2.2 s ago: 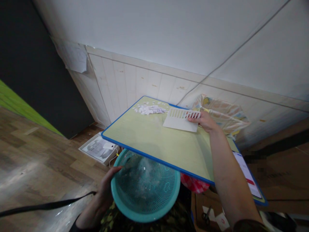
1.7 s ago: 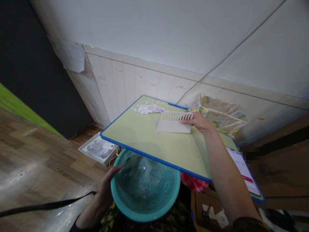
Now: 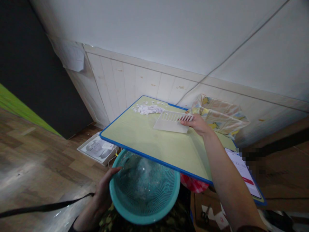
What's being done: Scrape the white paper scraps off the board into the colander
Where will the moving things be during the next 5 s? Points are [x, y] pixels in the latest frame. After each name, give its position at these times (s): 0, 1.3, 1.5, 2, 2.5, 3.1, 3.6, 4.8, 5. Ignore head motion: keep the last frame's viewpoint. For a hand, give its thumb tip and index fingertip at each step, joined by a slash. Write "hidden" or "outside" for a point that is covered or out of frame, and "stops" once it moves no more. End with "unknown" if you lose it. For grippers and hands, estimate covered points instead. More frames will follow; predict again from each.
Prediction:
white slotted plastic scraper: [173, 122] [178, 139] [176, 141] [171, 155] [172, 160] [169, 130] [172, 142] [183, 156] [184, 159]
left hand: [123, 169]/[129, 167] [123, 170]/[128, 171] [123, 169]/[129, 171] [122, 170]/[127, 172] [121, 170]/[125, 173] [122, 168]/[127, 170] [122, 169]/[126, 171] stops
right hand: [180, 124]/[179, 121] [183, 144]/[181, 141] [181, 147]/[180, 144] [177, 159]/[174, 157] [178, 163]/[175, 161] [173, 135]/[172, 132] [177, 146]/[176, 143] [189, 161]/[185, 158] [190, 165]/[186, 164]

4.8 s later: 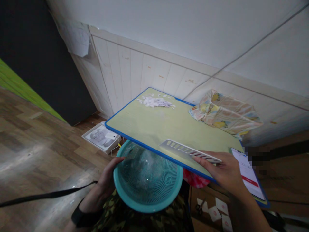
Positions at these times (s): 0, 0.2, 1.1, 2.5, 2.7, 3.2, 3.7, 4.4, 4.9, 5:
white slotted plastic scraper: [190, 152] [190, 155] [190, 153] [169, 111] [160, 107] [165, 109] [167, 108] [164, 115] [165, 114] [166, 112]
right hand: [195, 158]/[191, 155] [197, 162]/[192, 160] [195, 158]/[192, 156] [172, 113]/[174, 114] [164, 110]/[165, 109] [170, 112]/[170, 110] [172, 110]/[172, 110] [168, 117]/[168, 115] [169, 117]/[169, 115] [170, 115]/[170, 114]

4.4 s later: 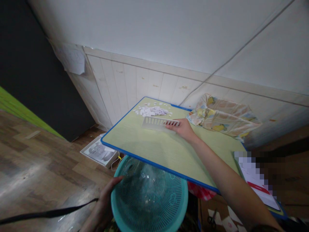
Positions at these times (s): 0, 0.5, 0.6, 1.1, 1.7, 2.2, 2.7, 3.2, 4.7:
white slotted plastic scraper: [161, 124] [162, 124] [163, 122] [163, 124] [162, 126] [168, 123] [165, 125] [177, 127] [182, 144]
right hand: [165, 127]/[165, 124] [166, 126]/[166, 124] [167, 125]/[167, 123] [167, 126]/[167, 123] [167, 129]/[167, 127] [172, 125]/[172, 122] [172, 127]/[171, 124] [183, 129]/[183, 128] [187, 148]/[186, 145]

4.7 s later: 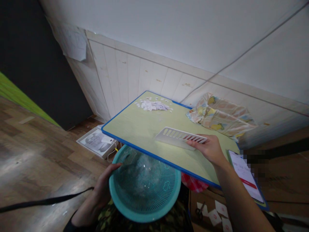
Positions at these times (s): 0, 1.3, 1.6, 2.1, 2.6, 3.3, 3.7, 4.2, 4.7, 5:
white slotted plastic scraper: [181, 139] [174, 146] [177, 148] [181, 143] [181, 149] [186, 152] [185, 151] [187, 152] [188, 159] [188, 157]
right hand: [186, 142]/[185, 140] [181, 151]/[179, 147] [184, 152]/[182, 149] [187, 147]/[185, 145] [187, 153]/[185, 151] [191, 157]/[189, 155] [191, 156]/[190, 154] [193, 157]/[191, 155] [195, 164]/[192, 162] [196, 163]/[194, 163]

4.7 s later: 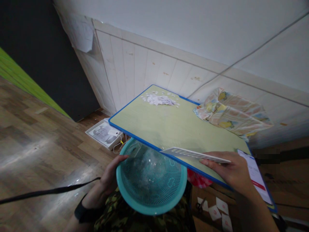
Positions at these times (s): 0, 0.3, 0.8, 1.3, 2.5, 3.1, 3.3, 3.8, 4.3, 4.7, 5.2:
white slotted plastic scraper: [195, 155] [195, 153] [196, 153] [187, 145] [183, 125] [180, 123] [178, 129] [178, 145] [180, 147] [175, 111] [170, 109]
right hand: [202, 160]/[199, 159] [203, 160]/[200, 159] [202, 157]/[201, 155] [193, 151]/[190, 148] [188, 129]/[187, 127] [183, 128]/[182, 124] [182, 134]/[181, 130] [184, 150]/[181, 147] [186, 152]/[184, 149] [179, 115]/[180, 113] [174, 112]/[175, 110]

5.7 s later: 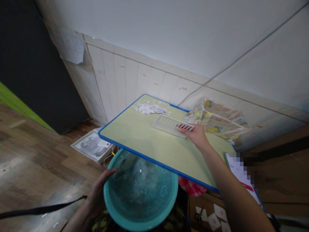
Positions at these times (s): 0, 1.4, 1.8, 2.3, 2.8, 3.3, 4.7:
white slotted plastic scraper: [172, 126] [181, 131] [179, 132] [176, 132] [176, 133] [174, 132] [182, 151]
right hand: [177, 129]/[177, 127] [185, 134]/[185, 132] [184, 135]/[184, 134] [181, 135]/[181, 133] [182, 136]/[181, 134] [180, 135]/[179, 134] [188, 156]/[186, 153]

